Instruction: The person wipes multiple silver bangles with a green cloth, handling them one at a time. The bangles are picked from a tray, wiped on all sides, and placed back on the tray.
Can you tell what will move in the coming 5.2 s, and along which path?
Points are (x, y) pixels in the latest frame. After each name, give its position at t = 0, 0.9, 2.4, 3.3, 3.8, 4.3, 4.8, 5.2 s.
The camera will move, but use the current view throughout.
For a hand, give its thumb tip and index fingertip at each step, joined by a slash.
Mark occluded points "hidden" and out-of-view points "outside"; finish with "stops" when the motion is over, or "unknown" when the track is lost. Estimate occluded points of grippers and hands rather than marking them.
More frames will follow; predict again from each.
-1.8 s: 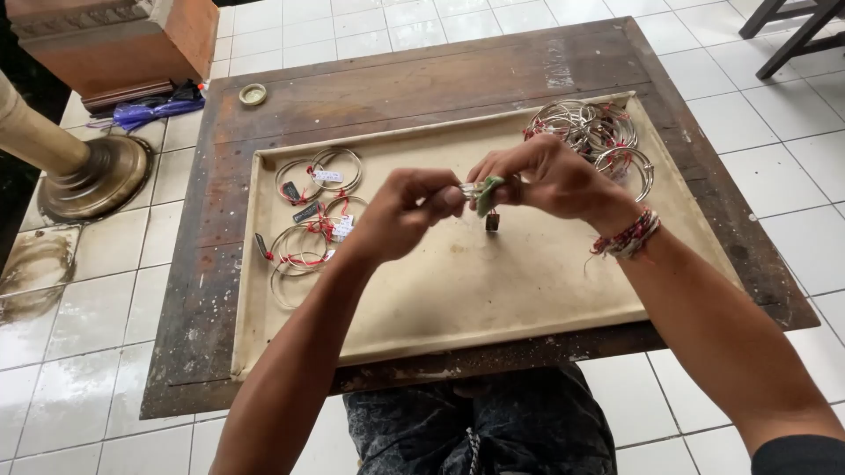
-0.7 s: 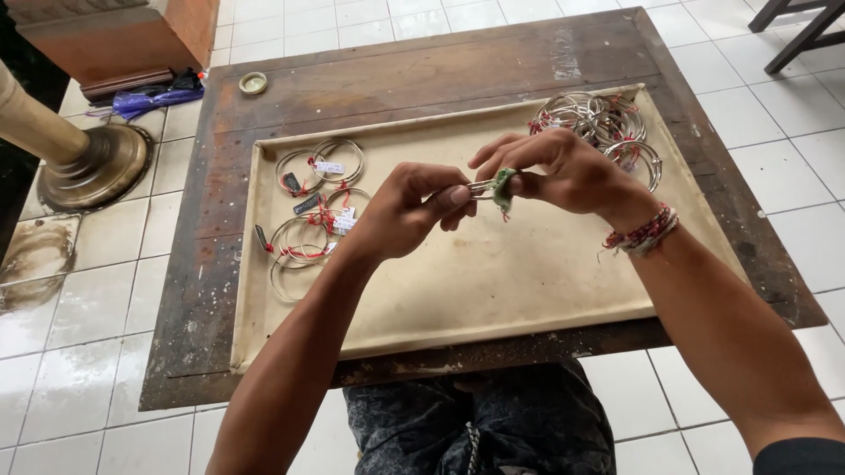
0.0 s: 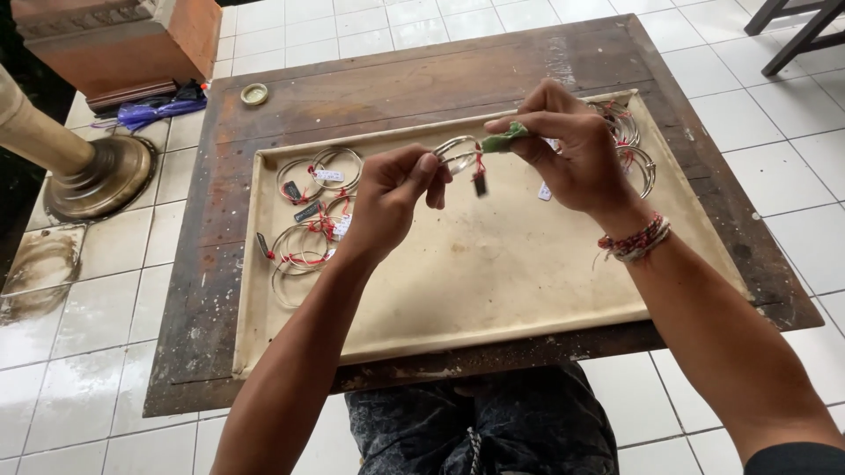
silver bangle set with red string and tag: (456, 156) (463, 159) (470, 186) (441, 153) (445, 164) (437, 163) (451, 174) (451, 200)
green polishing cloth: (503, 137) (472, 147) (461, 165) (496, 153) (477, 172) (473, 167) (524, 129) (471, 188)
left hand: (436, 157)/(447, 183) (453, 164)/(470, 193) (472, 195)/(469, 227) (429, 158)/(447, 180) (466, 171)/(462, 182) (451, 167)/(445, 186) (437, 162)/(449, 190) (441, 161)/(450, 188)
right hand: (509, 140)/(492, 124) (469, 153)/(475, 137) (466, 174)/(462, 182) (497, 129)/(492, 149) (485, 145)/(474, 151) (478, 169)/(480, 171) (529, 116)/(527, 116) (497, 145)/(485, 146)

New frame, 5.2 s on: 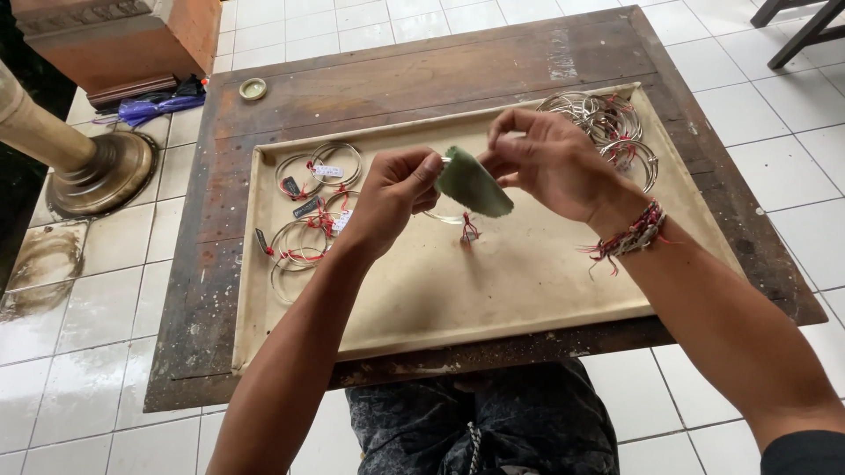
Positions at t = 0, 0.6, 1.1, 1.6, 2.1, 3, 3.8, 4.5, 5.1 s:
silver bangle set with red string and tag: (452, 195) (448, 168) (453, 146) (452, 135) (455, 138) (447, 149) (461, 141) (462, 162) (461, 159)
green polishing cloth: (471, 183) (470, 192) (458, 180) (468, 178) (470, 173) (467, 180) (484, 176) (489, 182) (483, 186)
left hand: (441, 156)/(450, 183) (427, 137)/(422, 126) (461, 118)/(484, 125) (469, 124)/(483, 124) (465, 133)/(485, 113) (459, 132)/(464, 152) (432, 122)/(437, 159) (442, 146)/(447, 138) (448, 149)/(457, 144)
right hand: (498, 140)/(486, 140) (474, 182)/(466, 183) (467, 177)/(462, 180) (477, 160)/(476, 170) (478, 163)/(475, 169) (465, 173)/(459, 169) (477, 168)/(478, 172) (483, 164)/(484, 176) (475, 170)/(472, 175)

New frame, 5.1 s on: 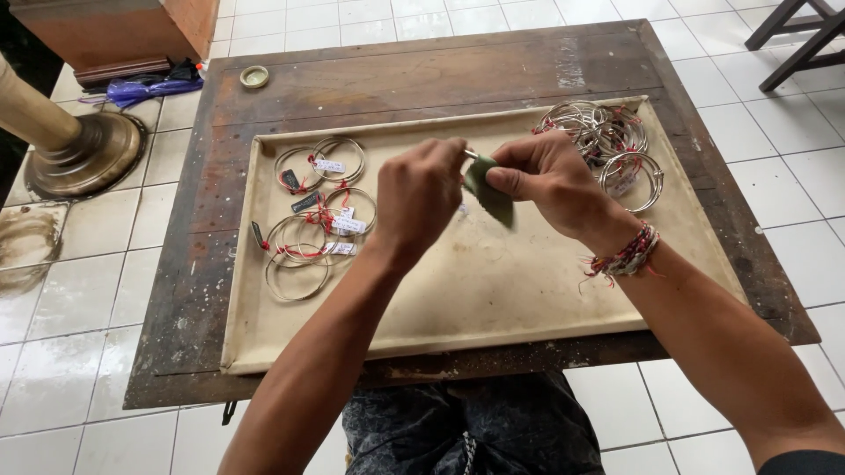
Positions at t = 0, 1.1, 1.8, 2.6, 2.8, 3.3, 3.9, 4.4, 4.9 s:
silver bangle set with red string and tag: (469, 161) (469, 164) (473, 175) (469, 162) (470, 164) (473, 171) (473, 169) (483, 180) (474, 175)
left hand: (456, 150)/(465, 146) (454, 142)/(461, 130) (457, 163)/(477, 150) (450, 151)/(472, 129) (460, 152)/(476, 126) (451, 161)/(473, 133) (451, 159)/(470, 137) (471, 162)/(486, 154) (453, 160)/(471, 139)

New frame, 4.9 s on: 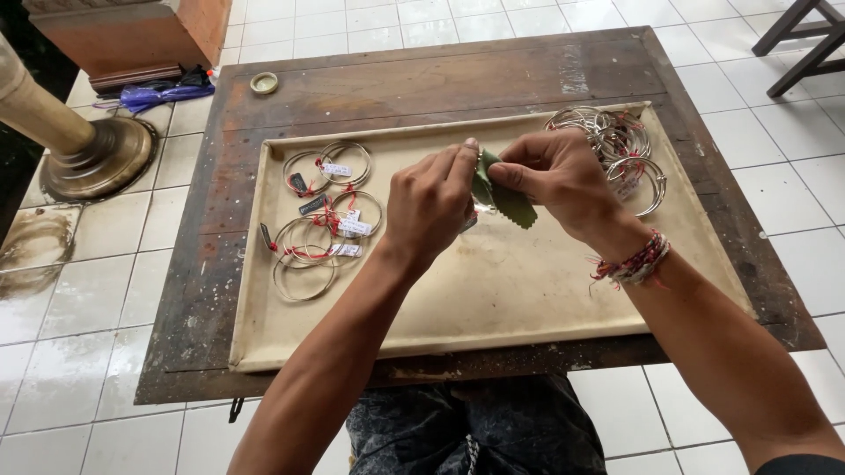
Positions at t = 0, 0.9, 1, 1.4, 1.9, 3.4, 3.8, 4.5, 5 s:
silver bangle set with red string and tag: (478, 179) (478, 176) (468, 157) (475, 171) (474, 173) (477, 180) (463, 175) (477, 184) (461, 178)
green polishing cloth: (503, 191) (499, 187) (485, 187) (491, 195) (492, 195) (495, 172) (503, 179) (492, 199) (494, 189)
left hand: (458, 165)/(475, 144) (473, 157)/(483, 140) (454, 148)/(464, 131) (467, 156)/(475, 136) (463, 152)/(479, 133) (457, 157)/(470, 136) (471, 164)/(484, 147) (465, 162)/(472, 148) (477, 168)/(487, 160)
right hand: (486, 170)/(490, 174) (480, 163)/(485, 186) (481, 179)/(486, 192) (477, 178)/(477, 192) (480, 181)/(478, 192) (502, 147)/(497, 158) (497, 167)/(494, 160) (486, 179)/(484, 181) (492, 176)/(488, 176)

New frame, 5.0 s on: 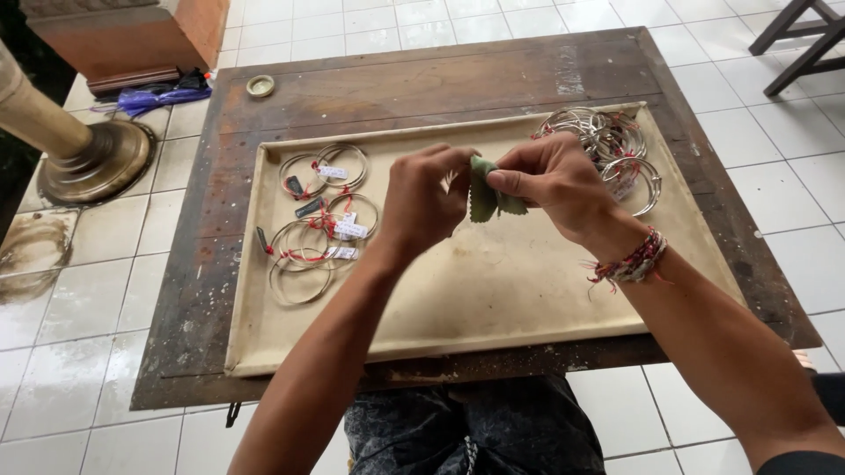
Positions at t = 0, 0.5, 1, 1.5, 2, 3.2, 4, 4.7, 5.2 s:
silver bangle set with red string and tag: (457, 179) (470, 185) (472, 177) (481, 167) (470, 156) (478, 184) (478, 188) (485, 186) (488, 182)
green polishing cloth: (490, 190) (497, 191) (491, 190) (494, 175) (532, 116) (499, 191) (503, 201) (508, 197) (515, 194)
left hand: (473, 169)/(483, 162) (477, 173)/(475, 189) (478, 167)/(478, 184) (476, 158)/(477, 180) (442, 147)/(446, 162) (478, 166)/(483, 181) (474, 176)/(482, 197) (487, 174)/(494, 192) (476, 173)/(488, 191)
right hand: (487, 178)/(484, 178) (492, 186)/(494, 188) (494, 180)/(501, 187) (500, 171)/(513, 182) (558, 98)/(541, 109) (495, 184)/(494, 189) (501, 195)/(500, 202) (509, 189)/(508, 198) (520, 185)/(520, 191)

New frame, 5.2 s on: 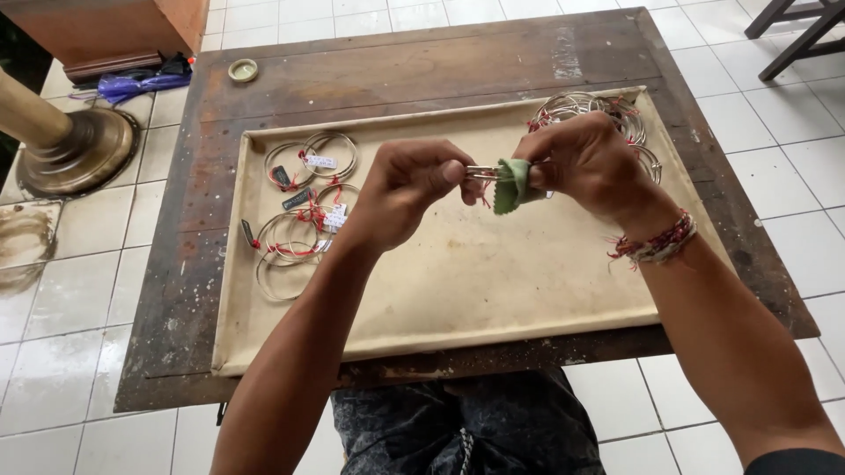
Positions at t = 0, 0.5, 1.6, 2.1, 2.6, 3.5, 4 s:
silver bangle set with red string and tag: (485, 173) (471, 191) (480, 178) (487, 180) (487, 188) (504, 187) (505, 192)
green polishing cloth: (512, 185) (492, 201) (499, 191) (513, 185) (506, 211) (533, 201) (530, 210)
left hand: (471, 163)/(484, 183) (478, 189)/(482, 200) (484, 176)/(486, 189) (491, 184)/(498, 193) (481, 203)/(490, 214) (495, 199)/(504, 215) (499, 199)/(503, 221)
right hand: (517, 176)/(517, 182) (485, 193)/(483, 198) (491, 189)/(491, 193) (515, 179)/(512, 181) (503, 213)/(494, 214) (528, 201)/(522, 202) (524, 219)/(522, 208)

